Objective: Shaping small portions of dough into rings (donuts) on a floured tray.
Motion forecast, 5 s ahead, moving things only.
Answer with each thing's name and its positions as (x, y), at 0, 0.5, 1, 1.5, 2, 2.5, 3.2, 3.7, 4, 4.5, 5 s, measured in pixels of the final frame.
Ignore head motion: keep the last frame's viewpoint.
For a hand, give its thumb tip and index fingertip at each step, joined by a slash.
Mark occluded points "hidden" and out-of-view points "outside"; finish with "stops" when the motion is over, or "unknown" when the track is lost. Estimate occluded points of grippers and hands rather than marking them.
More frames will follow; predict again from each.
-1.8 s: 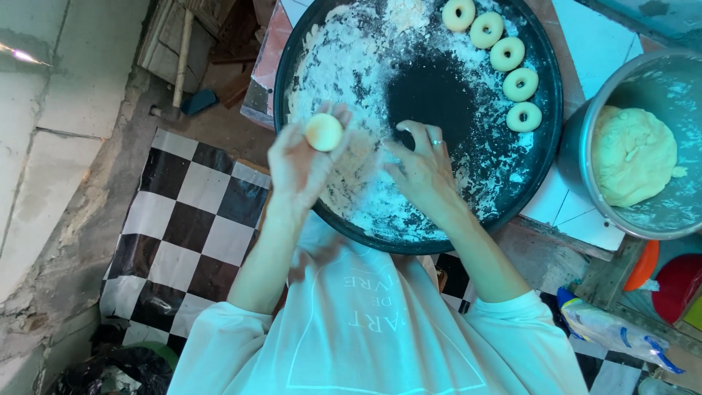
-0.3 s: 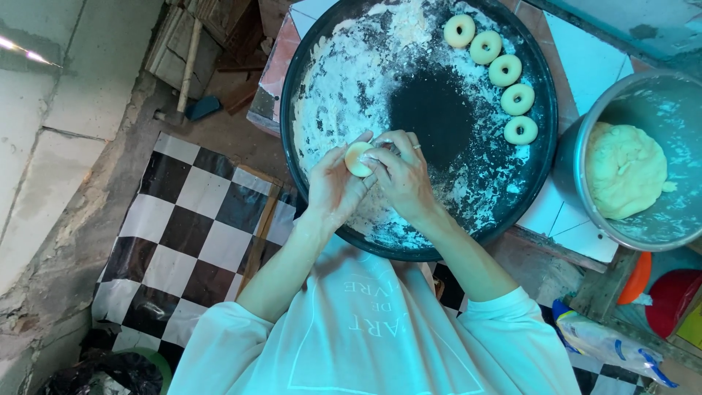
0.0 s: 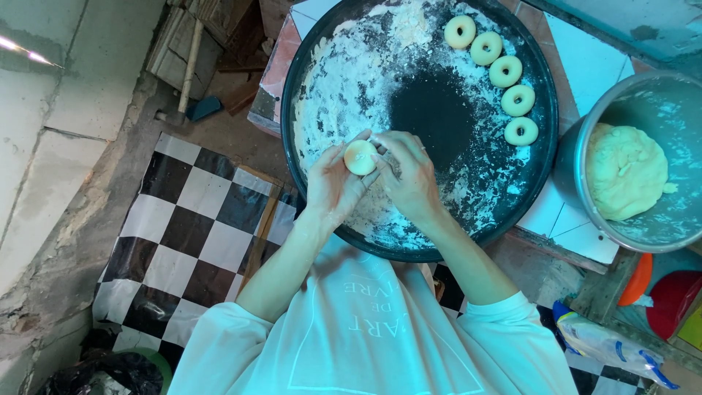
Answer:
small pale dough piece: (360, 158) (359, 155) (361, 156) (361, 158) (358, 161) (354, 170) (357, 172) (357, 169) (356, 160) (365, 155) (323, 151)
left hand: (342, 145)/(367, 134) (346, 137)/(371, 126) (343, 141)/(368, 131) (343, 142)/(370, 132) (340, 143)/(367, 130) (348, 151)/(363, 133) (333, 137)/(379, 132) (332, 133)/(381, 130) (338, 128)/(383, 121) (371, 126)/(407, 128) (388, 126)/(409, 131)
right hand: (373, 155)/(371, 143) (363, 180)/(360, 161) (358, 187)/(354, 166) (361, 185)/(364, 163) (387, 176)/(382, 162) (383, 196)/(375, 187) (376, 194)/(364, 180) (387, 196)/(372, 181) (381, 185)/(362, 176) (384, 189)/(361, 180) (377, 187)/(371, 183)

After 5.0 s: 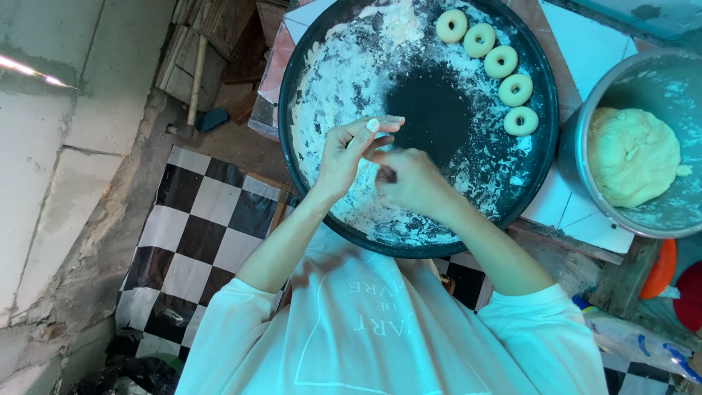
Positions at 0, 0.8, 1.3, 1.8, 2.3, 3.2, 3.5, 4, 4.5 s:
small pale dough piece: (318, 152) (259, 149) (284, 143) (343, 146) (353, 150) (365, 133) (342, 139) (266, 165) (292, 148)
left hand: (378, 122)/(401, 127) (236, 122)/(261, 110) (268, 116)/(294, 105) (344, 118)/(372, 113) (381, 133)/(391, 135) (353, 113)/(376, 105) (326, 112)/(359, 112) (245, 147)/(254, 132) (265, 123)/(292, 113)
right hand: (374, 184)/(368, 180) (330, 105)/(309, 79) (349, 160)/(327, 139) (359, 164)/(342, 151) (387, 141)/(366, 174) (362, 144)/(361, 138) (356, 141)/(347, 150) (314, 112)/(304, 85) (347, 157)/(331, 136)

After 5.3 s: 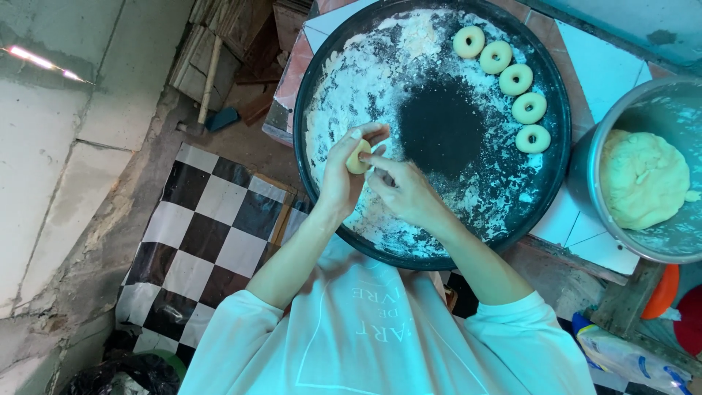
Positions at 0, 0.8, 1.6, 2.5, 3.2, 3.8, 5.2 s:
small pale dough piece: (358, 157) (390, 161) (436, 150) (444, 162) (439, 169) (438, 165) (445, 167)
left hand: (358, 132)/(381, 124) (418, 155)/(430, 141) (448, 173)/(450, 112) (452, 180)/(456, 126) (453, 196)/(462, 149) (451, 186)/(448, 147) (453, 194)/(469, 143)
right hand: (372, 180)/(359, 167) (403, 184)/(386, 170) (474, 156)/(426, 153) (476, 160)/(420, 161) (471, 158)/(423, 177) (462, 160)/(416, 166) (464, 161)/(428, 174)

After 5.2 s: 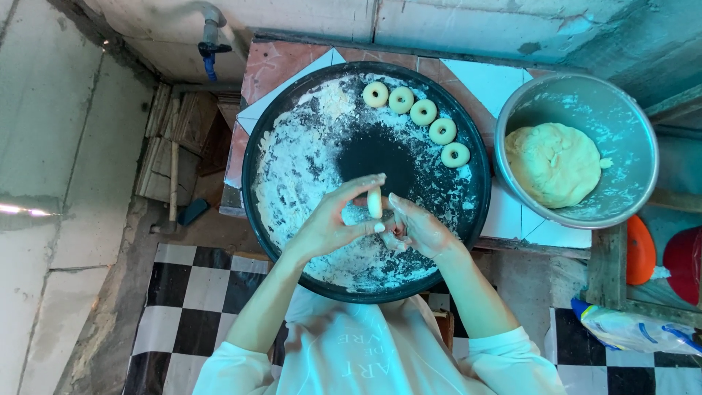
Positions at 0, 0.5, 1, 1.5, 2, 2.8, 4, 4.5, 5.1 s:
small pale dough piece: (375, 202) (372, 203) (373, 205) (373, 206) (375, 203) (353, 204) (379, 199) (381, 197) (385, 198)
left hand: (386, 224)/(385, 178) (380, 220)/(379, 183) (384, 222)/(381, 185) (384, 224)/(383, 185) (387, 217)/(384, 183) (332, 173)/(362, 168) (394, 215)/(396, 171) (384, 204)/(380, 180) (389, 209)/(386, 179)
right hand: (391, 192)/(367, 211) (388, 197)/(363, 203) (388, 196)/(367, 215) (388, 198)/(368, 216) (389, 199)/(379, 227) (380, 230)/(371, 206) (412, 195)/(381, 199) stops

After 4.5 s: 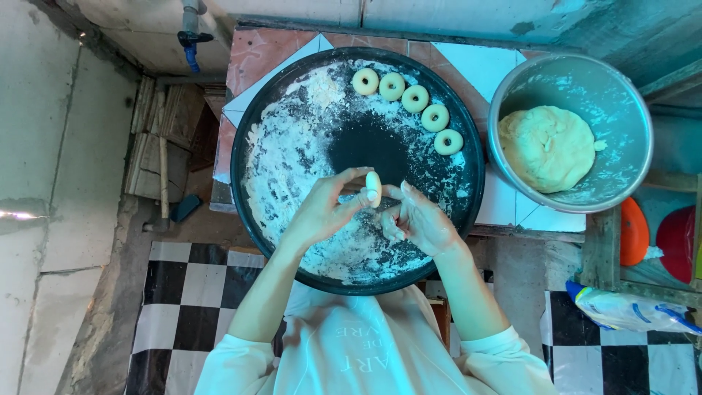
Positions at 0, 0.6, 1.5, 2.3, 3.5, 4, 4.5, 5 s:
small pale dough piece: (373, 189) (378, 190) (381, 196) (379, 209) (389, 211) (393, 212) (386, 222) (385, 228)
left hand: (376, 196)/(371, 171) (381, 201)/(377, 171) (394, 219)/(392, 168) (386, 234)/(398, 193) (397, 235)/(404, 192) (397, 235)/(396, 184) (392, 256)/(397, 211) (397, 259)/(402, 215)
right hand: (406, 184)/(374, 191) (405, 185)/(373, 193) (408, 188)/(369, 199) (417, 192)/(360, 211) (427, 185)/(383, 236) (422, 188)/(390, 237) (414, 202)/(388, 243) (414, 204)/(390, 249)

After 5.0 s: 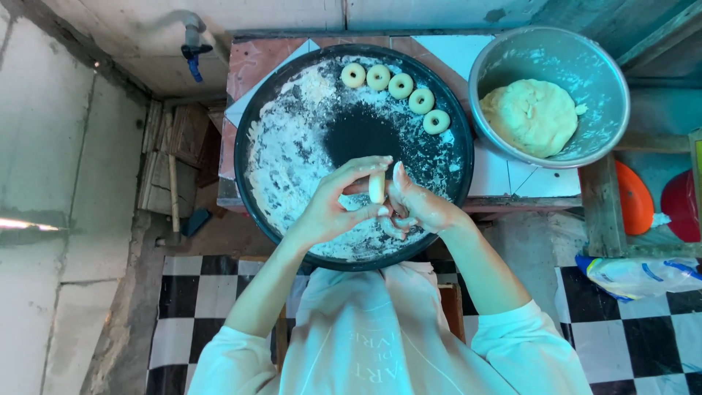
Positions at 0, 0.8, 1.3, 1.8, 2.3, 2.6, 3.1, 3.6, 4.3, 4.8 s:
small pale dough piece: (376, 187) (367, 170) (363, 169) (352, 158) (335, 181) (338, 184) (338, 183) (340, 180) (361, 167) (360, 168)
left hand: (389, 209)/(389, 165) (381, 196)/(381, 144) (373, 184)/(373, 147) (343, 152)/(358, 142) (308, 146)/(342, 133) (314, 149)/(349, 133) (323, 152)/(357, 136) (337, 146)/(369, 135) (361, 167)/(357, 143) (372, 185)/(364, 137)
right hand: (402, 164)/(385, 212) (386, 152)/(394, 197) (381, 162)/(378, 204) (352, 166)/(352, 166) (360, 199)/(347, 174) (356, 191)/(343, 171) (350, 184)/(344, 177) (346, 193)/(338, 187) (389, 165)/(356, 179) (382, 164)/(355, 177)

